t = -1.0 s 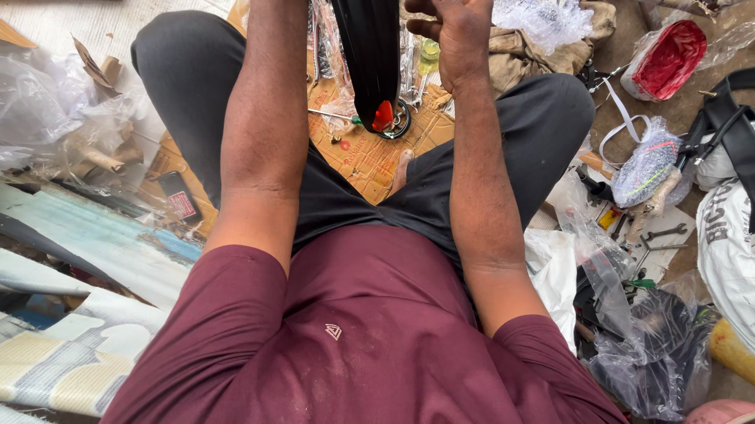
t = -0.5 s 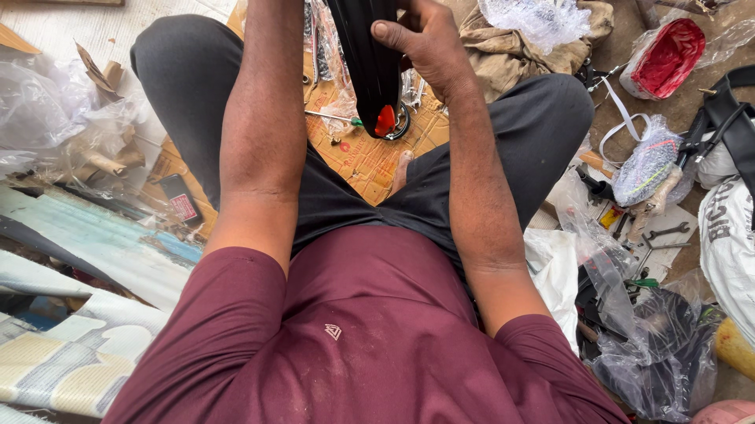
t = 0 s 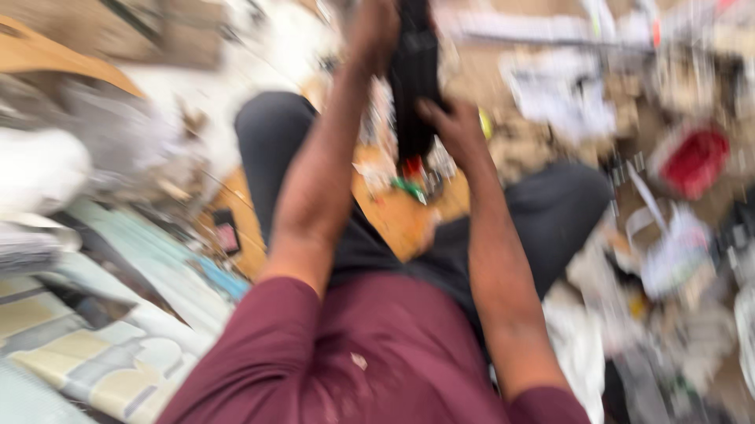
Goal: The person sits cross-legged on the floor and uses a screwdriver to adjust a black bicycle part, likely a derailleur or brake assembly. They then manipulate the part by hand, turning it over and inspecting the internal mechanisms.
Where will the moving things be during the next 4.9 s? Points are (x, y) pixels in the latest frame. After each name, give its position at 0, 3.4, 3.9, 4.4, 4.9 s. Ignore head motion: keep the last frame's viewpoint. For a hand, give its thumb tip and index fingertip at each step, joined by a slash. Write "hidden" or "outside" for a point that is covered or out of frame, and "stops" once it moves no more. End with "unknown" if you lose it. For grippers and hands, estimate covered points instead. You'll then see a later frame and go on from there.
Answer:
black bicycle mudguard with red reflector: (414, 77) hidden (514, 115) stops
black bicycle brake caliper: hidden hidden hidden (477, 47) (415, 71)
right hand: (422, 102)/(426, 107) (688, 159)/(692, 168) unknown

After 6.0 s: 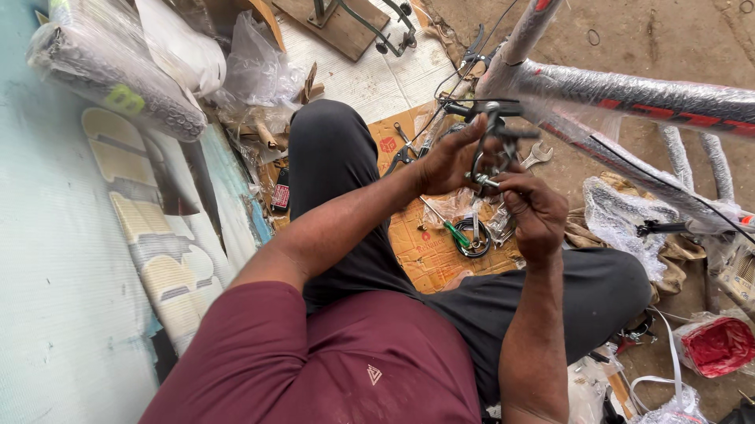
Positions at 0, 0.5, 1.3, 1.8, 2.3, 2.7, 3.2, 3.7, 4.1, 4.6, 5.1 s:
black bicycle brake caliper: (493, 147) (507, 134) (534, 111) (540, 121) (558, 174) (568, 171) (540, 195) (541, 206) (542, 216) (539, 203) (539, 200)
small steel spanner: hidden hidden hidden (539, 199) (588, 208) (592, 218) (597, 228) (601, 239) (585, 232) (573, 221) (551, 222)
left hand: (479, 122)/(517, 148) (441, 88)/(438, 84) (539, 113)/(569, 96) (543, 117)/(566, 114) (553, 162)/(578, 165) (564, 152)/(561, 150) (555, 233)/(555, 165) unknown
right hand: (507, 189)/(501, 185) (520, 76)/(511, 86) (522, 242)/(536, 253) (531, 216)/(528, 208) (592, 217)/(565, 198) (547, 194)/(551, 194) (486, 217)/(486, 208) (578, 221)/(577, 208) (582, 218)/(563, 207) (552, 207)/(551, 202) (550, 232)/(547, 223)

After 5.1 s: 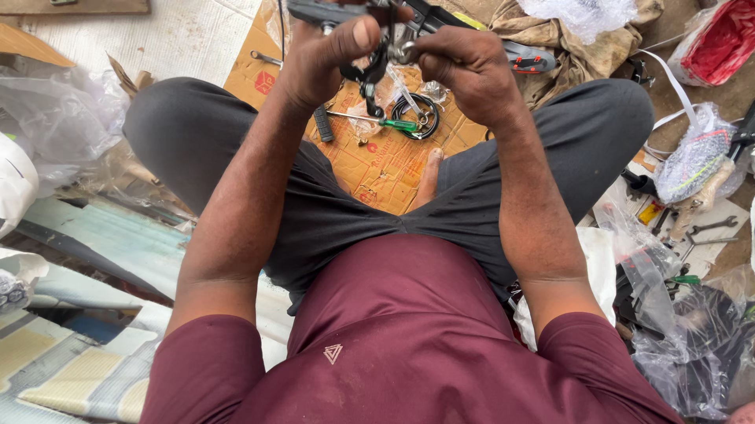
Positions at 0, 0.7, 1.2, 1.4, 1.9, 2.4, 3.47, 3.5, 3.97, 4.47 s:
black bicycle brake caliper: (372, 49) (361, 68) (361, 52) (364, 51) (362, 54) (361, 53) hidden hidden (357, 57) (364, 59)
small steel spanner: (415, 49) (415, 67) (451, 29) (444, 21) (417, 42) (413, 62) (390, 113) (389, 108) hidden hidden
left hand: (368, 37)/(395, 8) (317, 20)/(385, 8) (334, 15)/(371, 3) (350, 15)/(382, 10) (339, 11)/(365, 18) outside unknown
right hand: (420, 62)/(412, 53) (421, 75)/(415, 74) (458, 11)/outside (454, 11)/outside (441, 26)/(443, 19) (420, 62)/(418, 68) (395, 121)/(390, 136) (398, 112)/(391, 121) (434, 45)/(423, 45) (432, 45)/(412, 48)

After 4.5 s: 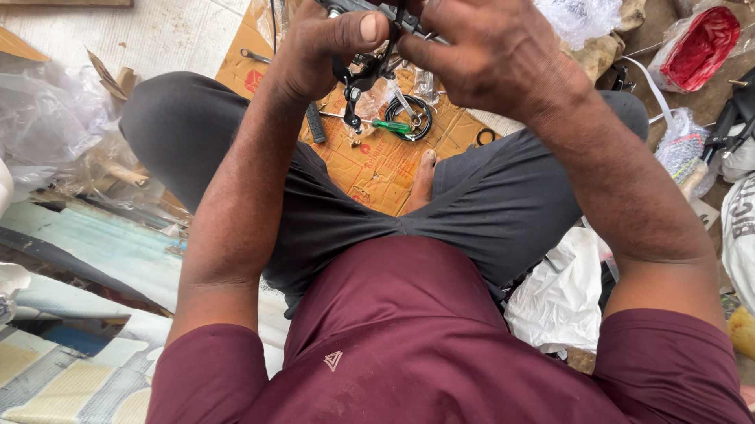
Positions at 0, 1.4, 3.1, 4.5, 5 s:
black bicycle brake caliper: (366, 57) (396, 57) (403, 63) (379, 89) (379, 105)
left hand: (372, 30)/(392, 14) (437, 104)/(409, 22) (442, 97)/(405, 30) (398, 54)/(387, 54) (386, 78)/(384, 74)
right hand: (435, 43)/(416, 46) (424, 91)/(414, 82) (412, 132)/(409, 110) (394, 55)/(396, 61) (393, 65)/(392, 79)

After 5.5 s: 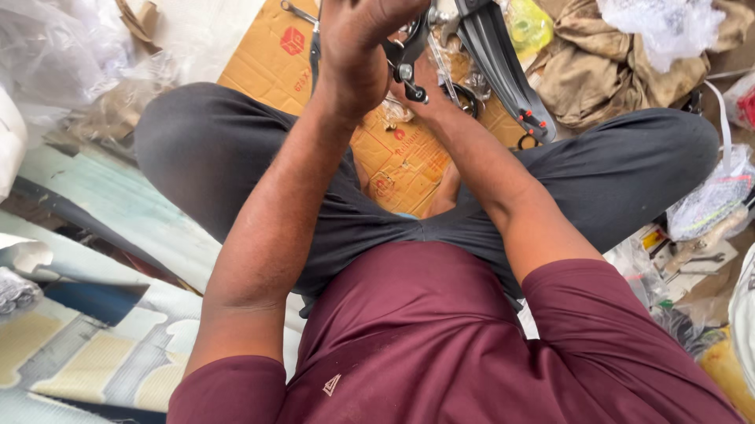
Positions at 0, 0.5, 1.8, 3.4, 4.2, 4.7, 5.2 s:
black bicycle brake caliper: (423, 76) (387, 41) (418, 77) (416, 37) (430, 42) (425, 68) (419, 24)
small steel spanner: hidden hidden (471, 41) (433, 55) (470, 45) (497, 38) (477, 22)
right hand: (363, 45)/(362, 30) (422, 39)/(409, 28) (458, 84)/(466, 71) (427, 70)/(430, 16) (498, 18)/(487, 14) (445, 69)/(447, 57) (433, 40)/(431, 37)

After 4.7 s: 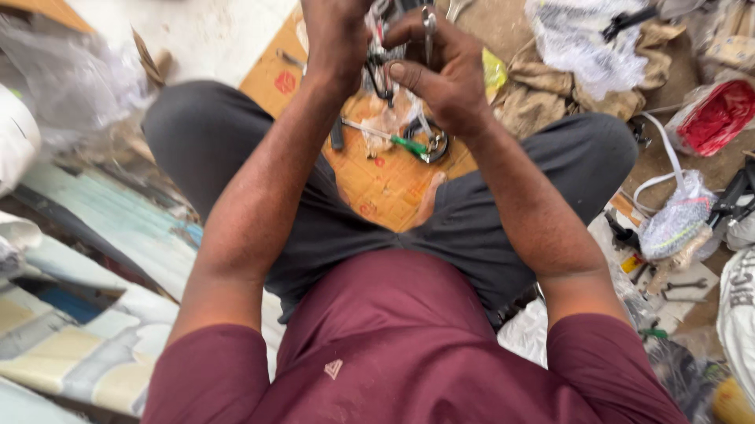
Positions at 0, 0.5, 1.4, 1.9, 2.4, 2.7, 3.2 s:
black bicycle brake caliper: (377, 57) (373, 26) (303, 9) outside outside outside outside
small steel spanner: (428, 35) (415, 28) (389, 65) (363, 51) (291, 50) (290, 5) outside
right hand: (392, 56)/(394, 51) (384, 39)/(383, 39) (360, 83)/(352, 62) (350, 58)/(343, 66) (297, 43)/(292, 41) outside outside

